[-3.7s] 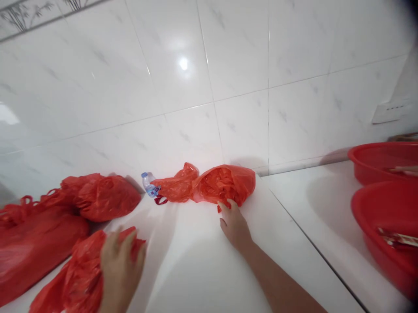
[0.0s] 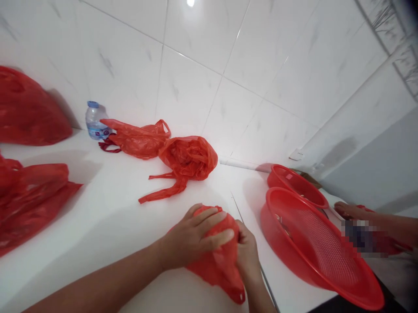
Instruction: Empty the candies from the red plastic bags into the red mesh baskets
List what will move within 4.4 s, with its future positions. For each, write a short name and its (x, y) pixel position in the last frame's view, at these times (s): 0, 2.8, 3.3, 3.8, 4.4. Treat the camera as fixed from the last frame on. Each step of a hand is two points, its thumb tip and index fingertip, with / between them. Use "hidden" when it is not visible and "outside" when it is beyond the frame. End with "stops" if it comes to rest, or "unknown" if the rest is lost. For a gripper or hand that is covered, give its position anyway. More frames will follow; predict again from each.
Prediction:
red plastic bag: (214, 254) (210, 219) (210, 219) (202, 217) (209, 217)
handful of red wrapped candies: (282, 223) hidden (284, 188) (215, 206) (208, 214)
left hand: (214, 245)/(225, 238) (193, 202)/(196, 210) (195, 202)/(203, 204) (182, 195)/(194, 202) (187, 200)/(188, 211)

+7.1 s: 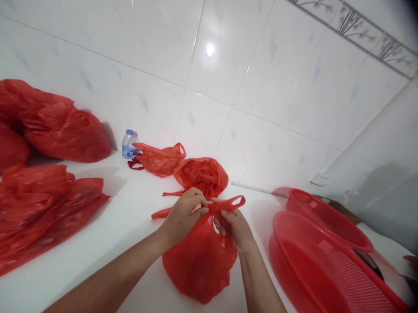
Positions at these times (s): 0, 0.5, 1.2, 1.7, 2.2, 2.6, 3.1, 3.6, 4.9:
red plastic bag: (199, 261) (202, 266) (213, 261) (211, 265) (140, 226) (67, 186) (65, 197) (75, 197) (75, 197)
red plastic bag: (165, 210) (165, 210) (165, 210) (165, 210) (165, 210) (165, 210) (165, 210) (202, 210) (211, 217)
left hand: (206, 207)/(208, 214) (208, 220)/(206, 226) (205, 272)/(196, 278) (201, 304)/(204, 227) unknown
right hand: (223, 207)/(211, 208) (213, 220)/(210, 213) (221, 218)/(218, 215) (219, 216)/(210, 214) (203, 226)/(202, 220) (205, 223)/(202, 221) (205, 223)/(201, 222) (206, 219)/(203, 215) (231, 213)/(232, 213)

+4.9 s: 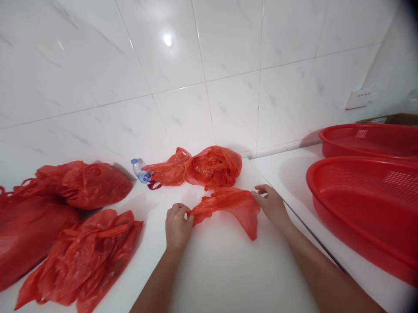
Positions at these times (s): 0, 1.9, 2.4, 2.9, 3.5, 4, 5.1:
red plastic bag: (227, 207) (233, 221) (245, 224) (230, 232) (226, 228) stops
left hand: (190, 215)/(192, 215) (197, 209)/(195, 207) (211, 247)/(208, 257) (228, 235)/(237, 211) (216, 232)/(214, 207) (235, 250)/(230, 241) (220, 232)/(217, 225)
right hand: (253, 192)/(255, 190) (238, 209)/(245, 218) unknown

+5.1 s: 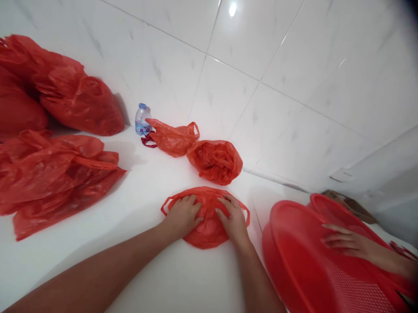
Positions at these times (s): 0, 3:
left hand: (200, 218)/(199, 210) (186, 197)/(182, 188)
right hand: (218, 210)/(217, 199) (331, 246)/(331, 240)

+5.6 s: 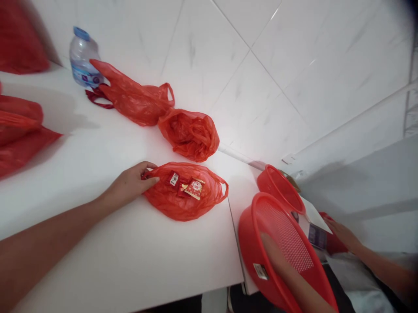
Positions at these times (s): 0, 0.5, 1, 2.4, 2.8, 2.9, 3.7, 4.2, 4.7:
handful of red wrapped candies: (187, 185) (187, 185) (187, 185) (187, 185) (187, 185) (187, 185) (187, 185) (187, 185) (196, 185)
red snack packet with gold lettering: hidden hidden hidden (189, 196) (189, 196) (189, 196) (189, 196) (189, 196) (201, 198)
small red and gold candy: hidden hidden hidden hidden hidden hidden (285, 203) (187, 182) (189, 181)
left hand: (159, 177)/(157, 170) (159, 178)/(159, 172) (159, 178)/(159, 173) (159, 178)/(158, 170) (160, 178)/(159, 171) (161, 179)/(160, 172) (159, 180)/(160, 173) (160, 179)/(160, 172) (166, 171)/(163, 151)

